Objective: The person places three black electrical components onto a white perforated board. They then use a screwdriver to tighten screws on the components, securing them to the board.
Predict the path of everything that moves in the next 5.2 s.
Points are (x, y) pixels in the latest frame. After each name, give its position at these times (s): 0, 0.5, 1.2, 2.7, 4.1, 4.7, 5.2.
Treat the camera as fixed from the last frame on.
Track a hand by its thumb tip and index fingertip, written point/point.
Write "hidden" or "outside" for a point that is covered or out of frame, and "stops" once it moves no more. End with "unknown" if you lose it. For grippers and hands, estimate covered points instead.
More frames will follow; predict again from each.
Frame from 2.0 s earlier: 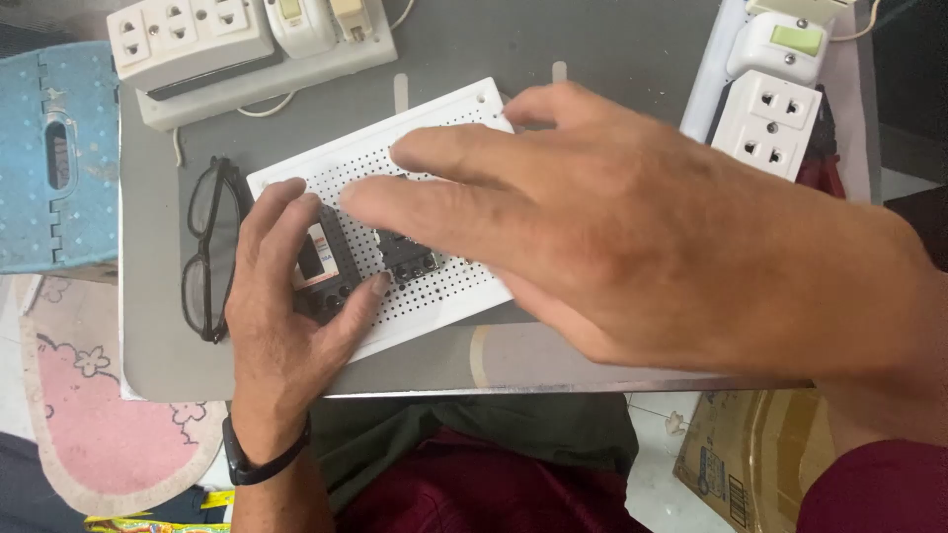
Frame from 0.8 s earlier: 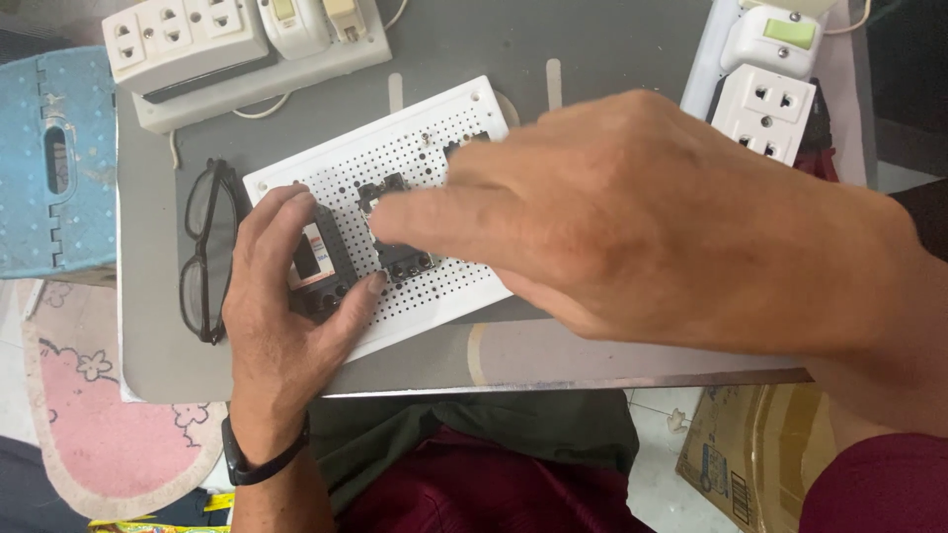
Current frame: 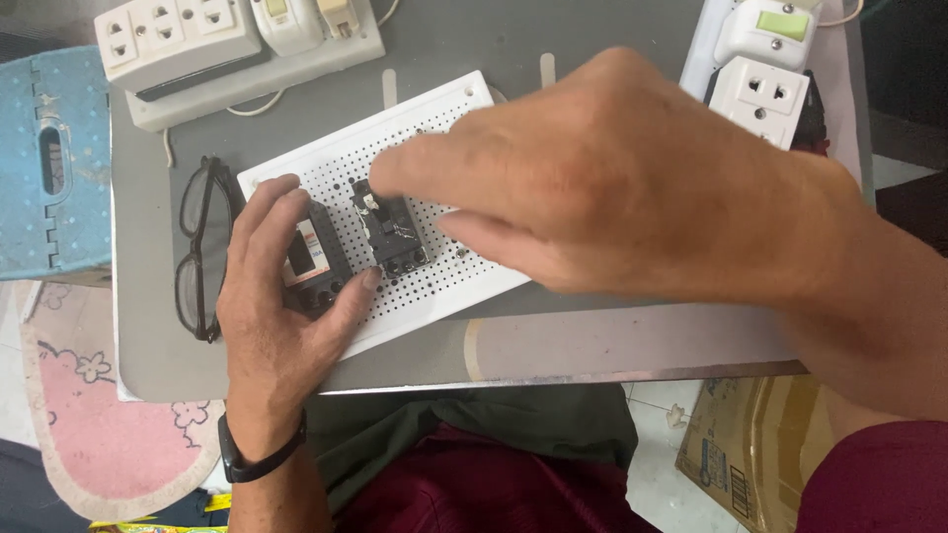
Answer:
left hand: (367, 268)/(301, 199) (366, 268)/(302, 197) (368, 270)/(300, 198) (369, 270)/(301, 195) (368, 271)/(303, 194) (368, 268)/(301, 196) (381, 264)/(321, 195)
right hand: (463, 192)/(408, 185) (478, 201)/(391, 222) (479, 208)/(402, 233) (399, 215)/(344, 203) (440, 219)/(484, 196) (443, 232)/(417, 205) (479, 229)/(381, 201)

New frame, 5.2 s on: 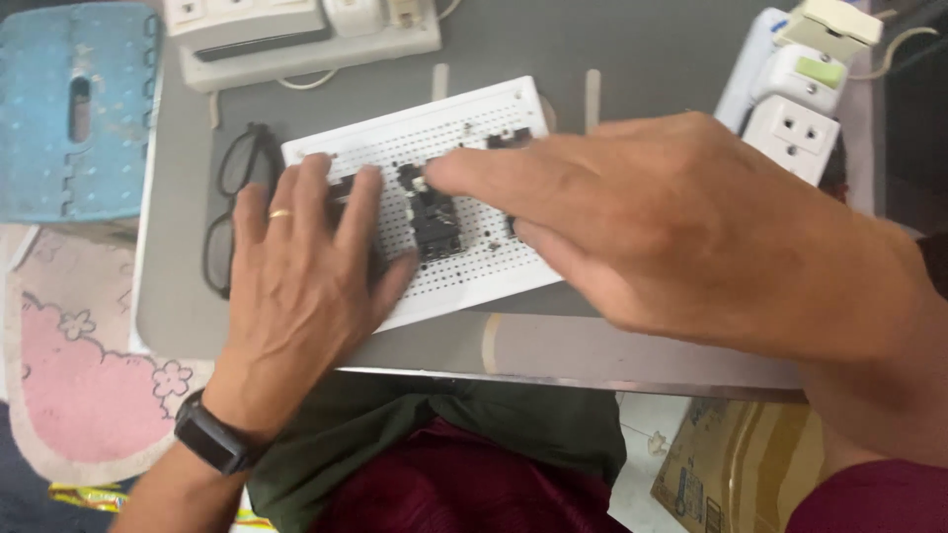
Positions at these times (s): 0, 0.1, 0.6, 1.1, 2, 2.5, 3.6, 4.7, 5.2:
black precision screwdriver with blue end: hidden hidden (585, 184) (567, 183) (543, 191) hidden hidden hidden hidden
left hand: (411, 248)/(366, 172) (420, 261)/(364, 176) (421, 247)/(373, 185) (418, 242)/(378, 182) (401, 254)/(310, 169) (401, 251)/(332, 175) stops
right hand: (528, 220)/(449, 178) (507, 218)/(495, 167) (585, 199)/(507, 120) (530, 211)/(484, 112) (499, 189)/(468, 147) (520, 172)/(460, 140) (538, 193)/(457, 160) (510, 205)/(472, 198) (465, 211)/(442, 148)

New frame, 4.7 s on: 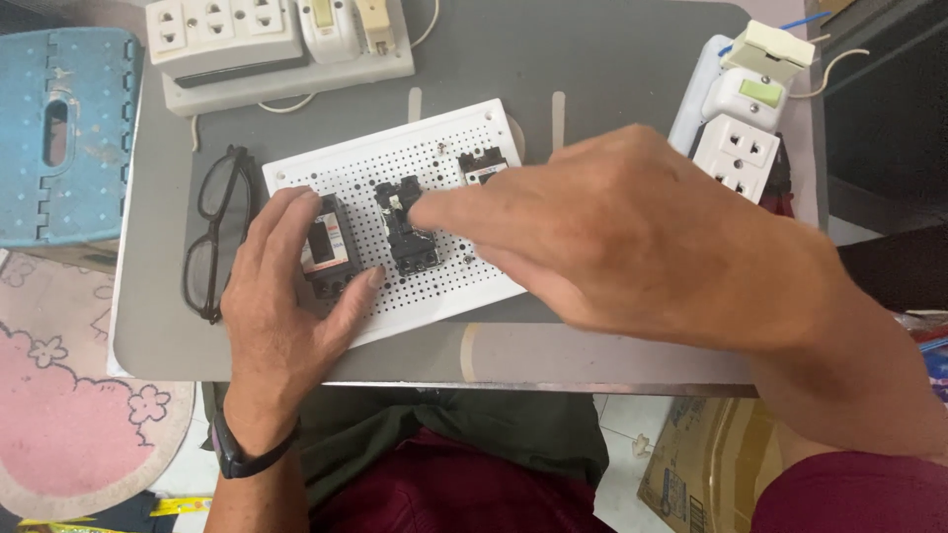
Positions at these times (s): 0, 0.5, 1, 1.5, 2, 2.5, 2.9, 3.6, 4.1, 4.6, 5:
right hand: (473, 226)/(437, 221) (433, 232)/(407, 177) (511, 218)/(416, 237) (439, 262)/(420, 247) (511, 220)/(431, 241) (468, 220)/(426, 213) (460, 238)/(410, 182) (503, 207)/(413, 197) (462, 222)/(415, 189) (507, 223)/(560, 238) (481, 227)/(439, 199)

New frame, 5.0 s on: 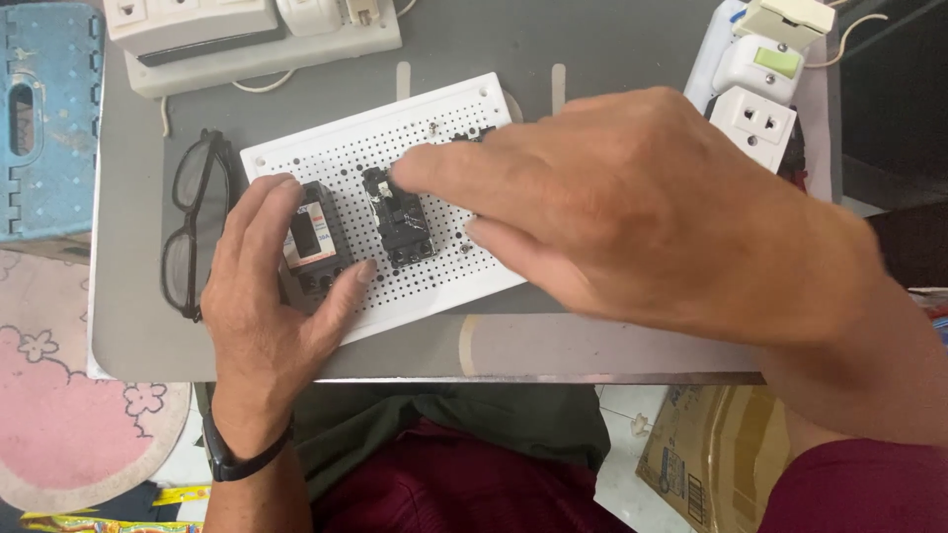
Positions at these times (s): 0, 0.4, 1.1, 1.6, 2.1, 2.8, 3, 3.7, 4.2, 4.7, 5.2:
right hand: (476, 218)/(429, 189) (500, 197)/(426, 190) (462, 196)/(483, 201) (448, 220)/(436, 221) (452, 266)/(400, 227) (415, 272)/(385, 205) (462, 218)/(395, 220) (439, 285)/(353, 269) (422, 231)/(398, 230) (442, 250)/(385, 222) (419, 191)/(472, 232)

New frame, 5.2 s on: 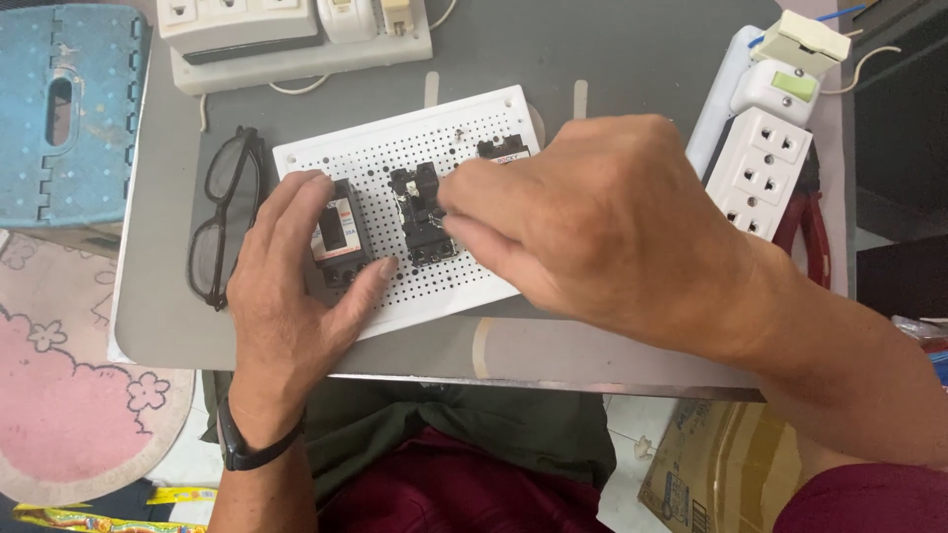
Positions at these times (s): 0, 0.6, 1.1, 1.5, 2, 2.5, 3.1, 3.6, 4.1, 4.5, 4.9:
black precision screwdriver with blue end: hidden hidden hidden hidden hidden (607, 161) (637, 169) (554, 165) (524, 173) (614, 128) (666, 132)
small silver screw: hidden hidden hidden hidden hidden hidden hidden (391, 168) (393, 153) (437, 154) (462, 158)
left hand: (387, 256)/(326, 182) (387, 256)/(327, 183) (389, 258)/(326, 184) (388, 258)/(324, 183) (378, 257)/(329, 222) (518, 244)/(480, 213) (402, 165)/(440, 154) (379, 162)/(419, 147) (379, 153)/(415, 138) (412, 157)/(455, 145) (410, 155)/(456, 117)
right hand: (450, 189)/(501, 230) (447, 238)/(448, 239) (495, 232)/(402, 226) (503, 251)/(434, 199) (513, 243)/(457, 215) (564, 150)/(525, 113) (594, 182)/(587, 58) (545, 160)/(561, 92) (507, 192)/(501, 134) (566, 131)/outside (604, 135)/outside

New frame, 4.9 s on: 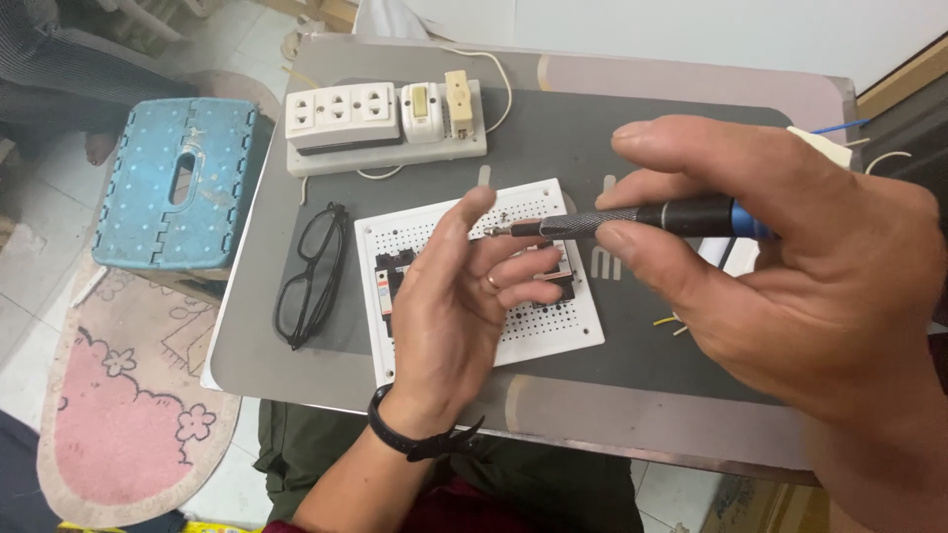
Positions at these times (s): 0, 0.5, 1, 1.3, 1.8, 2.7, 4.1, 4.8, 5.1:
black precision screwdriver with blue end: (640, 221) (640, 253) (598, 259) (607, 255) (602, 256) (593, 257) hidden hidden hidden
small silver screw: (496, 231) (588, 270) hidden hidden hidden hidden hidden hidden hidden
left hand: (458, 224)/(494, 196) (340, 295)/(353, 276) (361, 298)/(367, 281) (362, 297)/(368, 280) (419, 327)/(376, 249) (421, 324)/(376, 251) stops
right hand: (598, 219)/(642, 137) (614, 249)/(583, 212) (583, 263)/(542, 230) (567, 258)/(562, 232) (564, 259)/(546, 243) (580, 259)/(553, 232) (599, 267)/(531, 263) (601, 246)/(589, 264) (582, 244)/(537, 251)

